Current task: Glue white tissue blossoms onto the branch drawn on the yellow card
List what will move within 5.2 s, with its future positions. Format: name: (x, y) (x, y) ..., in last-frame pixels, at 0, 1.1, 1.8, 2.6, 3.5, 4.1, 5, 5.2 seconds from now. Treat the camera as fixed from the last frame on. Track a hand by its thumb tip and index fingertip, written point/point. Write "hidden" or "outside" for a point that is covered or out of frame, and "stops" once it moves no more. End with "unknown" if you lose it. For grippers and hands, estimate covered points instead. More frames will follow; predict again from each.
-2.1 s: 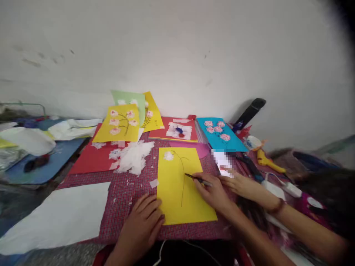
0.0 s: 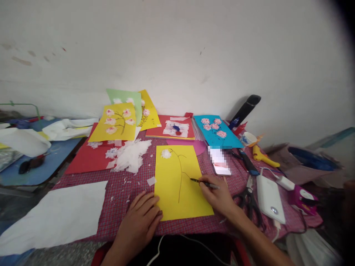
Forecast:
black and grey pen: (204, 183) (204, 168) (203, 162) (188, 166) (191, 165) (190, 166) (186, 171) (191, 168)
right hand: (203, 184)/(199, 184) (202, 169)/(199, 165) (201, 164)/(197, 162) (187, 168)/(182, 164) (189, 167)/(186, 165) (188, 166)/(185, 164) (185, 172)/(181, 170) (190, 169)/(186, 167)

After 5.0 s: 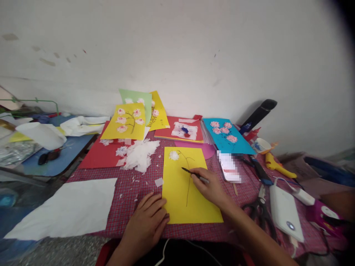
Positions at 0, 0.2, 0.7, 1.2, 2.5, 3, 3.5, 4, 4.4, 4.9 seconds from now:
black and grey pen: (195, 174) (200, 172) (195, 172) (196, 171) (198, 172) (193, 175) (191, 178) (200, 172) (201, 178) (202, 193)
right hand: (194, 176)/(189, 173) (199, 173)/(195, 171) (194, 174)/(189, 171) (195, 174)/(191, 170) (197, 173)/(193, 171) (193, 177)/(187, 174) (191, 180)/(186, 177) (199, 173)/(195, 170) (200, 180)/(195, 177) (201, 194)/(196, 191)

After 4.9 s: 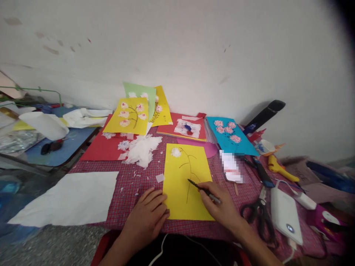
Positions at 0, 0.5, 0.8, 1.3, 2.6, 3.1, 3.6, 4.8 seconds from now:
black and grey pen: (204, 191) (205, 193) (206, 194) (206, 193) (195, 205) (209, 206) (219, 211) (212, 235)
left hand: (167, 212)/(169, 212) (167, 212)/(168, 212) (167, 212)/(168, 212) (168, 212)/(169, 212) (168, 212)/(169, 212) (168, 215)/(170, 214) (168, 217)/(172, 215) (183, 230)/(183, 230)
right hand: (203, 192)/(198, 189) (204, 194)/(199, 191) (205, 195)/(200, 191) (205, 194)/(200, 191) (195, 207)/(188, 202) (207, 213)/(203, 201) (214, 219)/(208, 209) (211, 227)/(201, 223)

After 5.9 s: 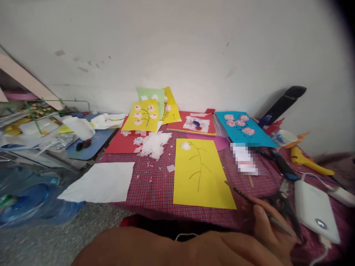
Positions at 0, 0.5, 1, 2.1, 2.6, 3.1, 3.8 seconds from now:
black and grey pen: (255, 205) (253, 206) (251, 206) (231, 163) stops

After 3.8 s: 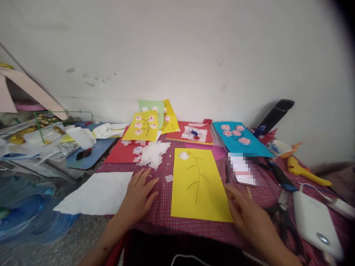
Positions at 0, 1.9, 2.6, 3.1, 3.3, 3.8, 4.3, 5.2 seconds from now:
yellow hot glue gun: (301, 170) (301, 170) (301, 170) (301, 170) (301, 170) (317, 168) (335, 165) (209, 184)
left hand: (153, 190)/(157, 179) (173, 220)/(180, 206) (173, 221)/(180, 206) (172, 222)/(179, 206) (173, 223)/(180, 207) (176, 221)/(180, 206) (175, 223)/(180, 206) (180, 222)/(188, 209)
right hand: (230, 200)/(224, 189) (335, 195)/(331, 195) outside/(348, 185) outside outside/(354, 195) unknown

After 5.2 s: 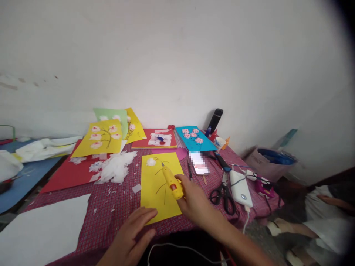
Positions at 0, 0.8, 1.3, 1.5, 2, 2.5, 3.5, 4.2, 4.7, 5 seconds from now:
yellow hot glue gun: (173, 183) (241, 179) (323, 174) (219, 156) (178, 178) (187, 174) (184, 177) (181, 176) (185, 174) (187, 173)
left hand: (150, 229)/(156, 213) (148, 228)/(152, 213) (149, 228)/(153, 215) (148, 228)/(154, 215) (148, 229)/(154, 219) (139, 226)/(150, 220) (140, 224)/(148, 221) (139, 225)/(146, 211) (139, 220)/(145, 201) (138, 221)/(144, 201)

